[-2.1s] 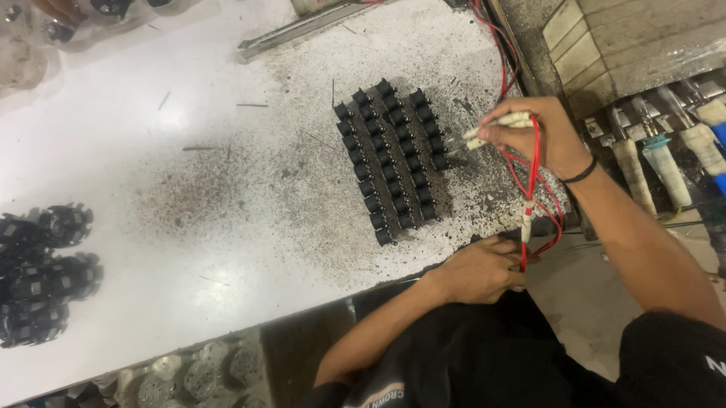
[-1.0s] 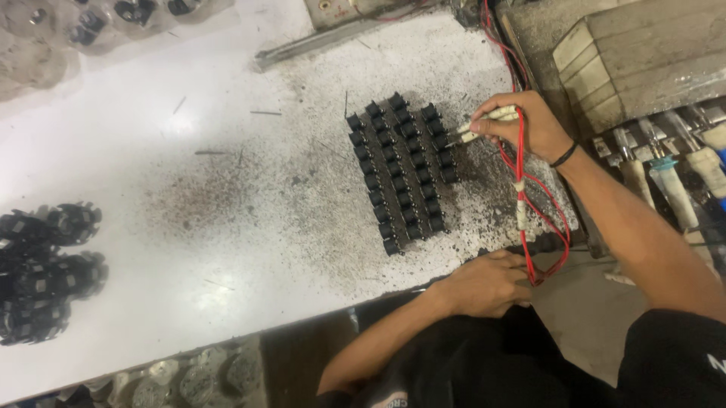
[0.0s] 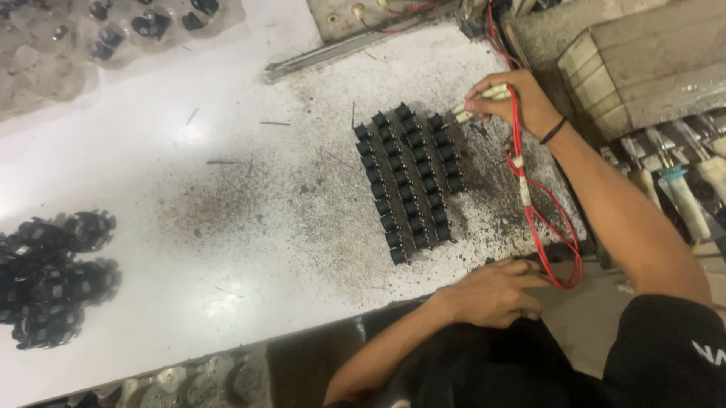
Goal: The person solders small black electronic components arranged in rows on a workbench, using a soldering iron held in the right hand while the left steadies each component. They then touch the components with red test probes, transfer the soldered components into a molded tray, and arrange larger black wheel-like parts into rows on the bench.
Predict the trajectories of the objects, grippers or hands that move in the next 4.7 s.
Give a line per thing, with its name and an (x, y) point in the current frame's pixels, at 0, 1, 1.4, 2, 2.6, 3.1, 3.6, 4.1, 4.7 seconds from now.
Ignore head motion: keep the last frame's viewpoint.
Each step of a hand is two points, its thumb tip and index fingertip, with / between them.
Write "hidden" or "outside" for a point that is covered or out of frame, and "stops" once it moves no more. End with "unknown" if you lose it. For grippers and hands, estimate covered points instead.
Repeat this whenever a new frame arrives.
test probes with red leads: (481, 101) (450, 84) (451, 82) (440, 87) (447, 97) (457, 112) (467, 130) (466, 136) (471, 152)
right hand: (469, 106)/(466, 100) (436, 92)/(436, 86) (438, 92)/(437, 87) (428, 97)/(427, 92) (433, 106)/(431, 100) (446, 123)/(445, 116) (458, 139)/(456, 130) (459, 146)/(457, 137) (465, 161)/(462, 152)

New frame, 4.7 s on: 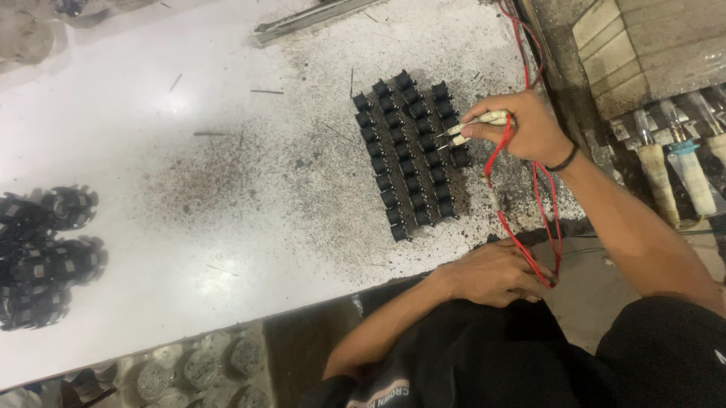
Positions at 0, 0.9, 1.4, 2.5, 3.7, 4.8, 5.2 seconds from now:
test probes with red leads: (475, 125) (488, 158) (496, 177) (496, 209) (462, 183) (457, 166) (454, 166)
right hand: (468, 135)/(465, 125) (477, 169)/(475, 155) (487, 188)/(484, 173) (486, 218)/(481, 201) (454, 194)/(452, 179) (449, 179)/(446, 166) (447, 179)/(445, 165)

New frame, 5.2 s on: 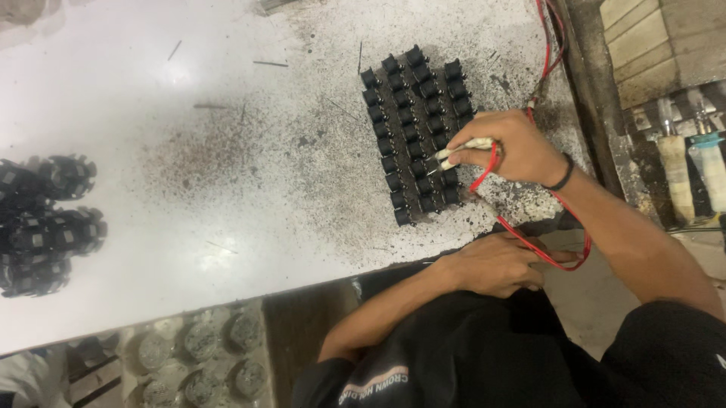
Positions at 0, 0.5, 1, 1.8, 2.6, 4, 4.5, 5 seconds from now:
test probes with red leads: (464, 150) (463, 134) (459, 110) (451, 94) (449, 56) (416, 51) (424, 71) (426, 80)
left hand: (530, 292)/(527, 285) (530, 296)/(536, 288) (530, 297)/(533, 290) (521, 292)/(533, 291) (524, 291)/(537, 292) (533, 285)/(541, 281) (536, 285)/(545, 282) (530, 284)/(539, 282)
right hand: (456, 163)/(454, 148) (452, 144)/(451, 130) (448, 124)/(448, 108) (440, 107)/(440, 91) (437, 72)/(438, 56) (403, 61)/(404, 49) (412, 82)/(412, 70) (416, 90)/(415, 78)

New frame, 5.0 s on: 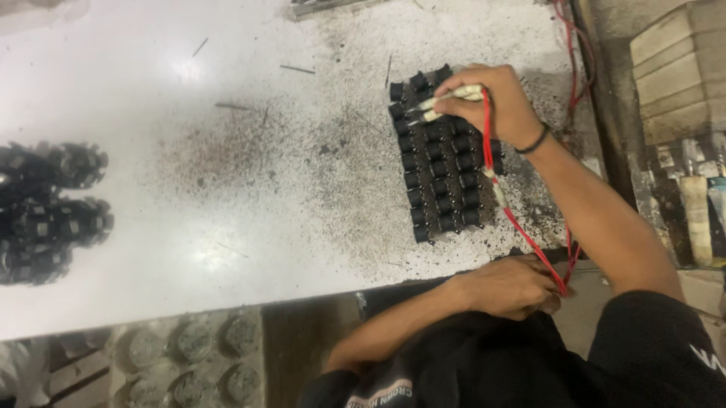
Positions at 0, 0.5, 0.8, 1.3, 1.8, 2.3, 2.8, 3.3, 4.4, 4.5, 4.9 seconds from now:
test probes with red leads: (450, 100) (445, 111) (454, 128) (460, 141) (456, 150) (452, 168) (462, 188) (467, 209) (463, 223) (462, 220) (623, 137)
left hand: (537, 309)/(546, 309) (534, 314)/(538, 313) (533, 314)/(540, 312) (537, 321)/(541, 319) (536, 325)/(535, 318) (535, 320)/(534, 315) (538, 324)/(540, 316) (535, 319)/(532, 316) (523, 310)/(529, 310) (521, 309)/(528, 309) (535, 307)/(541, 306)
right hand: (439, 109)/(439, 97) (434, 120)/(435, 108) (442, 139)/(443, 125) (448, 151)/(449, 135) (444, 162)/(446, 146) (439, 176)/(439, 162) (452, 198)/(452, 181) (456, 219)/(456, 201) (453, 233)/(453, 216) (456, 231)/(452, 214) (647, 79)/(650, 54)

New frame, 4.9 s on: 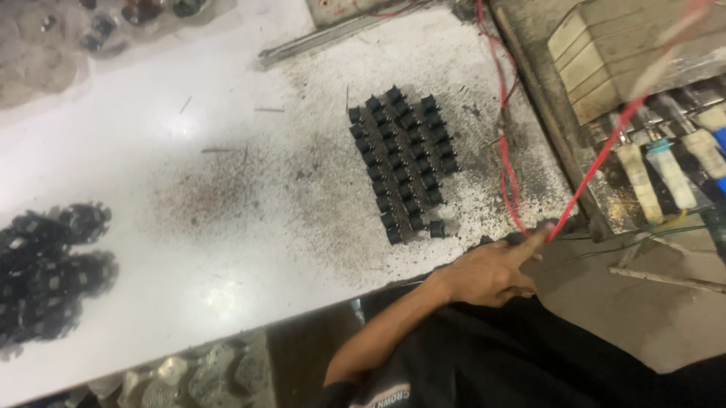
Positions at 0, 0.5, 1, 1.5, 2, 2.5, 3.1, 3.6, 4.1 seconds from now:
test probes with red leads: (562, 126) outside hidden hidden hidden hidden hidden hidden hidden
thin metal rod: hidden hidden hidden (393, 251) (253, 265) (252, 248) (248, 253) (238, 235) (238, 235)
left hand: (523, 297)/(529, 295) (514, 279)/(528, 279) (509, 275)/(530, 273) (413, 249)/(396, 225) (251, 332)/(248, 337) (251, 283)/(262, 276) (245, 294)/(248, 285) (267, 301)/(199, 341) (201, 345)/(173, 361)
right hand: (572, 73)/(570, 53) outside (612, 69)/(606, 64) (429, 256)/(426, 249) (269, 183)/(264, 183) (269, 221)/(238, 192) (264, 243)/(233, 209) (391, 144)/(369, 162) (393, 157)/(374, 165)

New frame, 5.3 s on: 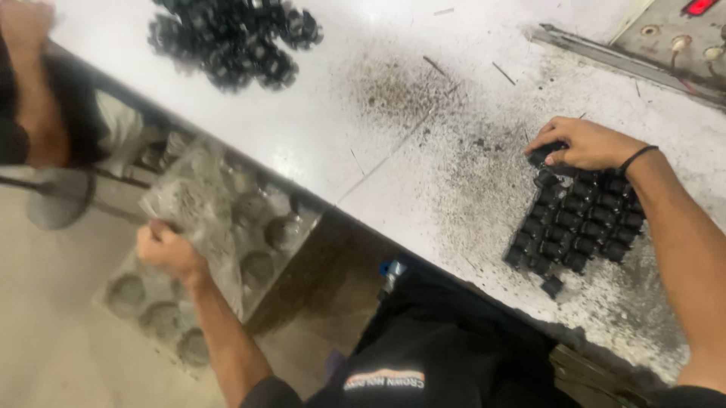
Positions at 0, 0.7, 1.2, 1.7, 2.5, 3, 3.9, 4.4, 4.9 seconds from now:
clear molded plastic tray: (198, 227) (73, 267) (272, 171) (356, 162) (368, 138) (369, 149) (378, 146) stops
bunch of small black components: (547, 154) (547, 156) (556, 133) (509, 149) (536, 106) stops
bunch of small black components: (591, 163) (591, 163) (591, 163) (591, 163) (552, 193) (515, 120) (491, 79) stops
small black component: hidden hidden hidden hidden hidden hidden hidden (523, 107) (481, 73)
left hand: (153, 220)/(163, 223) (110, 171)/(106, 190) (325, 217)/(326, 193) (470, 168)/(468, 160) (457, 97)/(460, 80) (460, 89)/(464, 54) (459, 93)/(457, 56) stops
right hand: (544, 165)/(527, 154) (551, 168)/(535, 157) (547, 143)/(532, 125) (495, 157)/(473, 147) (552, 221)/(528, 206) (517, 119)/(496, 116) (539, 104)/(543, 98) (530, 109)/(537, 107) (509, 214)/(498, 190)

